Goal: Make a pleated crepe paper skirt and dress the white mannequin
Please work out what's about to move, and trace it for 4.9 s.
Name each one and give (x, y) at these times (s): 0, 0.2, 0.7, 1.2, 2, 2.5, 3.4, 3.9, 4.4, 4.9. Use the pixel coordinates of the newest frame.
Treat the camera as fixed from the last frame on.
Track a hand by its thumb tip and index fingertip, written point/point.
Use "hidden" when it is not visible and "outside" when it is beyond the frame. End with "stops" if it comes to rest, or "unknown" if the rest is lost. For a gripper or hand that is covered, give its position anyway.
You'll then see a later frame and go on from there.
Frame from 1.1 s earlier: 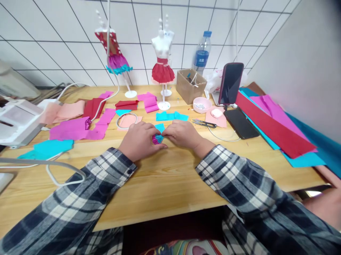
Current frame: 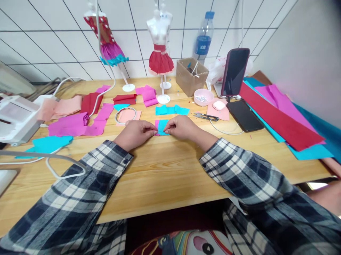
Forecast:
magenta and turquoise pleated crepe paper: (162, 127) (162, 128) (162, 128) (163, 125) (158, 124) (164, 131) (164, 136) stops
left hand: (157, 132)/(157, 132) (158, 130)/(157, 132) (156, 130)/(155, 133) (160, 132)/(161, 136) (161, 130)/(159, 122) (163, 126)/(162, 122) (162, 131)/(161, 131) (161, 131)/(161, 130) (161, 131)/(161, 130) (157, 132)/(161, 136)
right hand: (167, 131)/(164, 132) (168, 131)/(165, 132) (169, 131)/(166, 127) (166, 129)/(168, 126) (166, 125)/(165, 125) (166, 124)/(165, 125) (168, 129)/(165, 129) (168, 129)/(165, 128) (171, 128)/(167, 129) (171, 131)/(168, 133)

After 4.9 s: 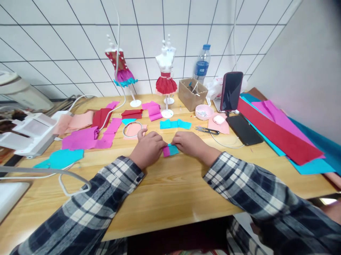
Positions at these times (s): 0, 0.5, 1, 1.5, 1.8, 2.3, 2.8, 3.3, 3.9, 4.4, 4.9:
magenta and turquoise pleated crepe paper: (170, 150) (170, 142) (168, 143) (170, 144) (170, 142) (166, 144) stops
thin white tape roll: (133, 130) (133, 130) (133, 130) (133, 130) (133, 130) (133, 130) (124, 122) (107, 115) (153, 131) (153, 135) (152, 138)
left hand: (162, 144)/(165, 147) (162, 146)/(165, 150) (165, 143)/(166, 145) (163, 141)/(164, 141) (164, 139)/(164, 140) (129, 136)/(129, 135) (125, 126)/(126, 126) (118, 119)/(115, 111) (160, 143)/(166, 142) (160, 147)/(165, 146) (162, 148)/(165, 146)
right hand: (174, 142)/(172, 145) (184, 141)/(172, 142) (173, 146)/(170, 141) (171, 140)/(170, 141) (171, 139)/(168, 135) (183, 127)/(179, 125) (187, 124)/(184, 115) (203, 116)/(229, 98) (165, 144)/(162, 135) (166, 140)/(162, 137) (166, 143)/(165, 142)

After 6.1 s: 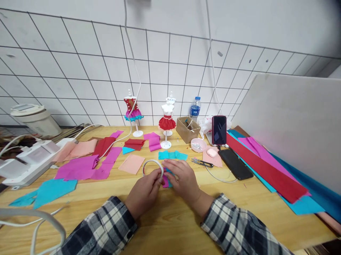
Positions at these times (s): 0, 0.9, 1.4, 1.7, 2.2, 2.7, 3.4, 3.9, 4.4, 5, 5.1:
thin white tape roll: (153, 171) (127, 161) (115, 165) stops
small white strip of tape with backing: hidden hidden (167, 171) (164, 179) (164, 179) (162, 173) (160, 172) hidden hidden hidden hidden
left hand: (162, 178)/(164, 180) (135, 165)/(136, 166) (149, 163)/(148, 166) (165, 179)/(165, 182) (165, 182)/(163, 186) (161, 180)/(164, 178) (160, 177)/(163, 177) (161, 180)/(164, 180) (160, 178)/(161, 181) (159, 179)/(160, 184) (160, 180)/(160, 185)
right hand: (165, 173)/(161, 164) (173, 164)/(171, 167) (170, 170)/(169, 172) (166, 176)/(167, 177) (166, 176)/(164, 167) (165, 178)/(162, 178) (164, 178)/(160, 175) (166, 179)/(162, 178) (164, 179)/(160, 178) (164, 180)/(160, 181) (165, 181)/(162, 182)

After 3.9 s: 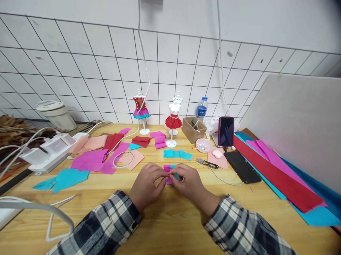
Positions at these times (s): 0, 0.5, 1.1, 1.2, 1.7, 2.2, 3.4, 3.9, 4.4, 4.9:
left hand: (167, 177)/(169, 177) (166, 174)/(166, 177) (164, 175)/(165, 180) (165, 176)/(165, 181) (170, 185)/(171, 190) (165, 180)/(169, 181) (166, 181)/(169, 182) (165, 181)/(168, 182) (166, 181)/(169, 182) (166, 175)/(166, 175)
right hand: (171, 176)/(167, 175) (169, 176)/(165, 174) (169, 177)/(165, 177) (170, 178)/(167, 178) (191, 155)/(188, 160) (200, 124)/(198, 125) (189, 139)/(185, 137) (166, 173)/(163, 172) (165, 176)/(165, 176) (167, 172)/(164, 174)

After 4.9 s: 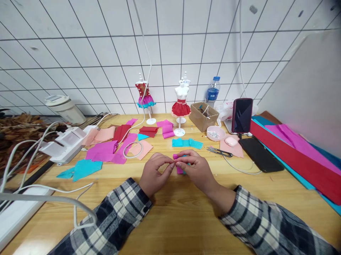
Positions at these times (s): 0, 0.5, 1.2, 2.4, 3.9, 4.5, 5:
left hand: (175, 164)/(175, 165) (181, 171)/(185, 163) (185, 161)/(183, 154) (185, 159)/(185, 159) (181, 160)/(181, 159) stops
right hand: (176, 162)/(173, 163) (185, 156)/(183, 159) (190, 154)/(190, 151) (188, 158)/(187, 158) stops

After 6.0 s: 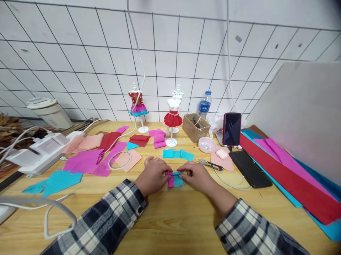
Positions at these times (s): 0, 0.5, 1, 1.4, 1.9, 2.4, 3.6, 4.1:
magenta and turquoise pleated crepe paper: (175, 179) (174, 180) (175, 182) (174, 182) (174, 182) (172, 183) (170, 188) (176, 158)
left hand: (171, 176)/(172, 175) (170, 175)/(171, 176) (173, 176)/(173, 178) (172, 176)/(173, 178) (169, 178)/(170, 180) (174, 179)/(172, 175) (170, 181)/(169, 179) (166, 169)/(165, 149)
right hand: (181, 176)/(177, 172) (183, 178)/(182, 179) (183, 177)/(181, 176) (184, 177)/(181, 178) (183, 173)/(181, 172) (181, 176)/(180, 177) (177, 180)/(174, 176) (183, 165)/(180, 165)

